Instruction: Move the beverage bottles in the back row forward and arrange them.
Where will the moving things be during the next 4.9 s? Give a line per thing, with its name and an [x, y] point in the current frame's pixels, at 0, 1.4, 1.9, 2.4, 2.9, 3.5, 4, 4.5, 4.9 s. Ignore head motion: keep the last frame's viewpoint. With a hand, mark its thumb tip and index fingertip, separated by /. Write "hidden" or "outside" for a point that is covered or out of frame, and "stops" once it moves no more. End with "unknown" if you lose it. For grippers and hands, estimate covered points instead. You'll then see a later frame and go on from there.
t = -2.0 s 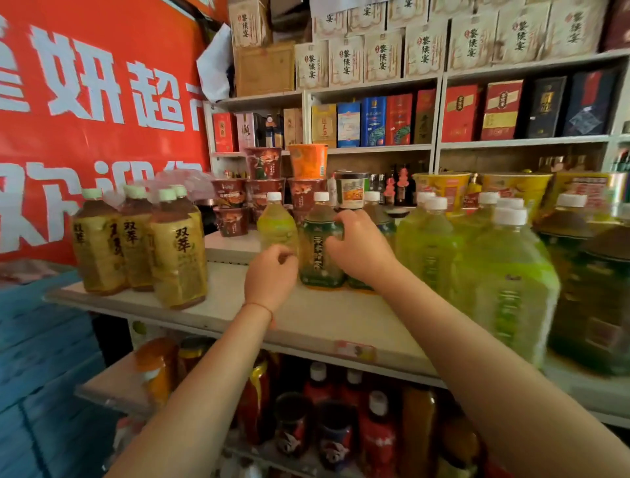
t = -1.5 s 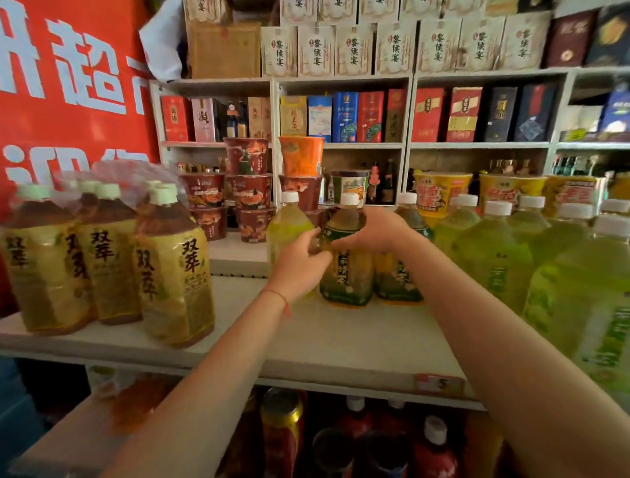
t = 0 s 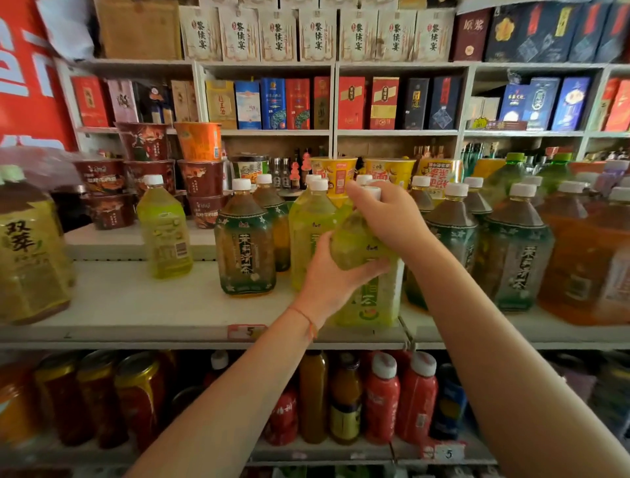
light green tea bottle: [313, 235] [141, 257] [108, 255] [112, 243] [107, 258] stops
light green tea bottle: [366, 268] [196, 244] [169, 256] [180, 250] [188, 236] stops
light green tea bottle: [384, 236] [384, 236] [384, 236] [384, 236] [384, 236] [365, 247] [363, 250] [270, 250] [181, 265]
dark green label jasmine tea bottle: [245, 246] [245, 246] [245, 246] [245, 246] [245, 246] [247, 245] [303, 247] [338, 244] [338, 244]
left hand: [391, 264]/[348, 232] [153, 237]/[117, 228] [119, 240]/[64, 215] [136, 249]/[76, 222] [242, 250]/[229, 219] [274, 231]/[226, 197] [325, 226]/[293, 198] [237, 210]/[253, 206] [198, 266]/[149, 212]
right hand: [346, 180]/[357, 207] [161, 147]/[189, 172] [145, 185]/[168, 198] [170, 180]/[185, 183] [300, 195]/[314, 168] [347, 187]/[354, 202] [346, 172]/[363, 202] [254, 174]/[276, 206] [153, 193]/[183, 222]

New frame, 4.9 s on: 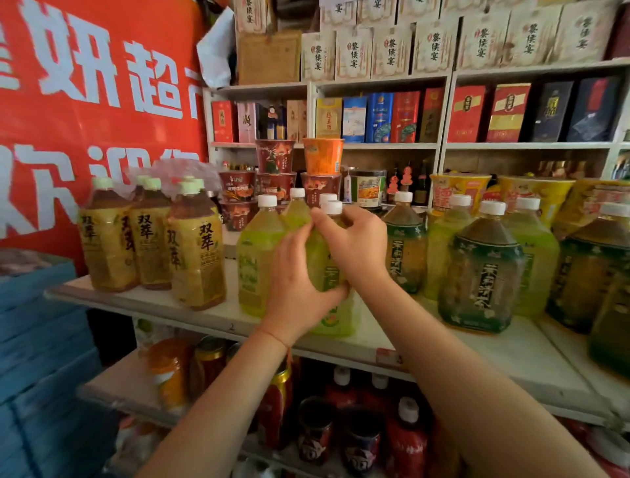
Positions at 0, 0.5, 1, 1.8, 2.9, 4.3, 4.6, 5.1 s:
light green tea bottle: [332, 278] [313, 269] stops
light green tea bottle: [446, 244] [446, 244] [446, 244] [450, 258] [382, 274] [371, 268] stops
dark green label jasmine tea bottle: [482, 274] [482, 274] [479, 280] [535, 284] [547, 249] stops
dark green label jasmine tea bottle: [404, 248] [404, 248] [404, 248] [404, 248] [404, 248] [465, 283] [506, 300] [585, 311]
left hand: [347, 280]/[309, 224] [352, 272]/[312, 220] [444, 283]/[431, 256] [489, 226]/[473, 210] [411, 218]/[407, 222] [462, 284]/[437, 225] [526, 338]/[480, 284] [627, 350]/[562, 288]
right hand: [317, 207]/[338, 236] [450, 216]/[472, 181] [447, 255]/[471, 223] [508, 245]/[526, 232] [432, 224]/[433, 209] [437, 276]/[458, 228] [505, 217]/[506, 229] [581, 219]/[580, 220]

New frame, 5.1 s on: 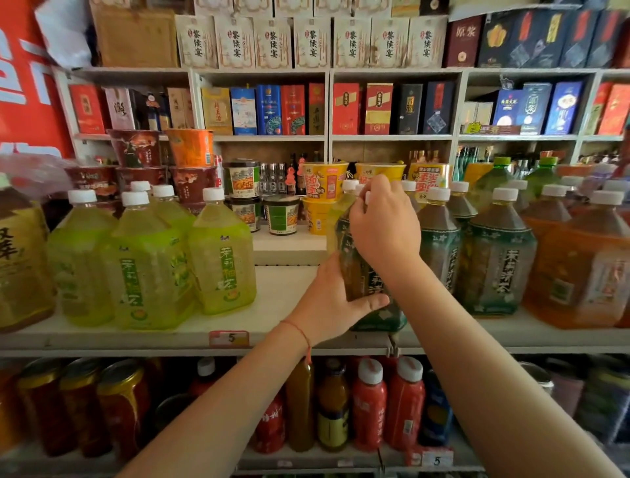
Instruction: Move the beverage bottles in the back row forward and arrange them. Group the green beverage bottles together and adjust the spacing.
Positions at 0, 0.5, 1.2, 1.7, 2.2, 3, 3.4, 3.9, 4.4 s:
light green tea bottle: [222, 258] [232, 261] [249, 255] [248, 252] [245, 242] [235, 232] stops
light green tea bottle: [341, 212] [341, 212] [333, 241] [300, 238] [275, 257] [234, 264] stops
dark green label jasmine tea bottle: [372, 268] [378, 262] [378, 262] [378, 262] [378, 262] [378, 262] [376, 267] [359, 257] [349, 254]
dark green label jasmine tea bottle: [435, 251] [435, 251] [435, 251] [435, 251] [435, 251] [435, 251] [435, 251] [435, 251] [421, 259]
left hand: [395, 293]/[368, 253] [245, 215]/[239, 188] [243, 193]/[250, 193] [261, 214]/[253, 187] [245, 235]/[249, 197] [241, 239]/[237, 187] [407, 271]/[356, 204] [398, 256]/[332, 215] [372, 238]/[319, 220]
right hand: [363, 194]/[367, 195] [299, 219]/[310, 198] [334, 206]/[353, 174] [297, 190]/[305, 191] [267, 193]/[278, 198] [244, 198]/[239, 199] [383, 193]/[384, 169] [398, 240]/[391, 216] [426, 200]/[428, 202]

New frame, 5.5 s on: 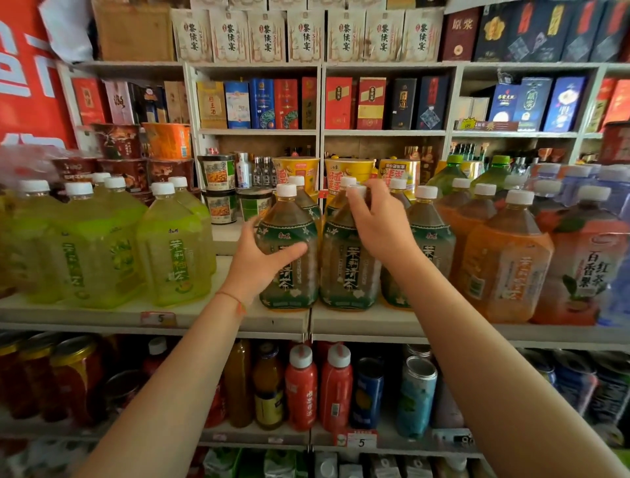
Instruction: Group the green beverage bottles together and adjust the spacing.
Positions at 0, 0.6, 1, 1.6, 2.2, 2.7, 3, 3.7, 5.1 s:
dark green label jasmine tea bottle: [307, 212] [307, 212] [307, 212] [307, 212] [301, 208] [296, 205] [308, 211] [303, 208] [293, 219]
dark green label jasmine tea bottle: [398, 204] [398, 204] [398, 204] [398, 204] [398, 204] [398, 204] [398, 204] hidden [412, 208]
left hand: [312, 244]/[273, 219] [377, 227]/[369, 205] [377, 227]/[367, 205] [376, 229]/[369, 200] [285, 210]/[285, 209] [272, 182]/[281, 179] [285, 187]/[294, 180] [285, 171]/[295, 176] [423, 200]/[401, 194]
right hand: [352, 187]/[356, 191] [411, 195]/[412, 203] [408, 195]/[405, 212] [408, 200]/[412, 216] [278, 188]/[279, 184] [300, 178]/[296, 187] [287, 183]/[294, 182] [295, 167]/[300, 177] [393, 185]/[393, 188]

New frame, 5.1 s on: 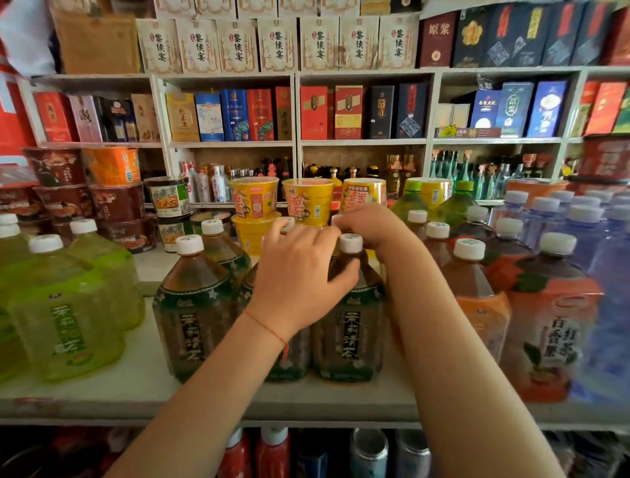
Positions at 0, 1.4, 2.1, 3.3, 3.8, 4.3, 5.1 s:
light green tea bottle: [10, 286] [10, 286] [1, 309] [5, 312] outside outside outside
light green tea bottle: [110, 276] [110, 276] [110, 276] [110, 276] [110, 276] [110, 276] [117, 258]
light green tea bottle: [65, 315] [65, 315] [57, 315] [76, 320] [73, 315] [79, 309] [93, 316]
dark green label jasmine tea bottle: [195, 313] [206, 316] stops
dark green label jasmine tea bottle: [356, 251] [306, 278] hidden hidden hidden hidden hidden
left hand: [354, 254]/[335, 242] [206, 306]/[185, 268] outside [49, 321]/outside [10, 321]/outside [83, 329]/[65, 276] [89, 335]/[119, 281]
right hand: [336, 224]/[339, 224] [198, 260]/[193, 253] [5, 308]/[85, 260] [10, 303]/[126, 267] [22, 297]/[121, 261] [50, 255]/[118, 260] [124, 269]/[131, 271]

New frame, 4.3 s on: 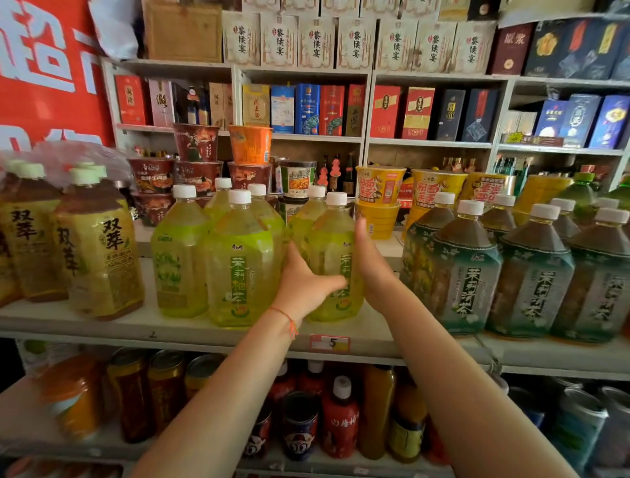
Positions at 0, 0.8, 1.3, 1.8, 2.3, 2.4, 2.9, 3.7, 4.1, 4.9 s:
light green tea bottle: [182, 258] [182, 258] [182, 258] [182, 258] [182, 258] [182, 258] [182, 258] [182, 258] [188, 253] [199, 251]
light green tea bottle: [269, 225] [269, 225] [269, 225] [269, 225] [269, 225] [269, 225] [269, 217] [317, 230] stops
light green tea bottle: [241, 266] [241, 266] [241, 266] [244, 261] [256, 261] [255, 261] [271, 260] [283, 262] stops
light green tea bottle: [307, 225] [343, 223] [345, 235] stops
light green tea bottle: [333, 263] [359, 268] [364, 270] stops
left hand: [353, 279]/[293, 236] [391, 281]/[358, 242] [361, 259]/[335, 229] [227, 261]/[206, 229] [242, 266]/[248, 252] [244, 262]/[254, 249] [282, 250]/[258, 231] [193, 249]/[185, 225] [201, 251]/[181, 238] [176, 259]/[180, 241]
right hand: [351, 209]/[340, 225] [391, 228]/[367, 234] [384, 233]/[402, 210] [230, 262]/[272, 241] [239, 258]/[276, 244] [246, 251]/[273, 242] [298, 219]/[298, 237] [265, 251]/[273, 216] [202, 293]/[226, 255] [167, 273]/[225, 257]

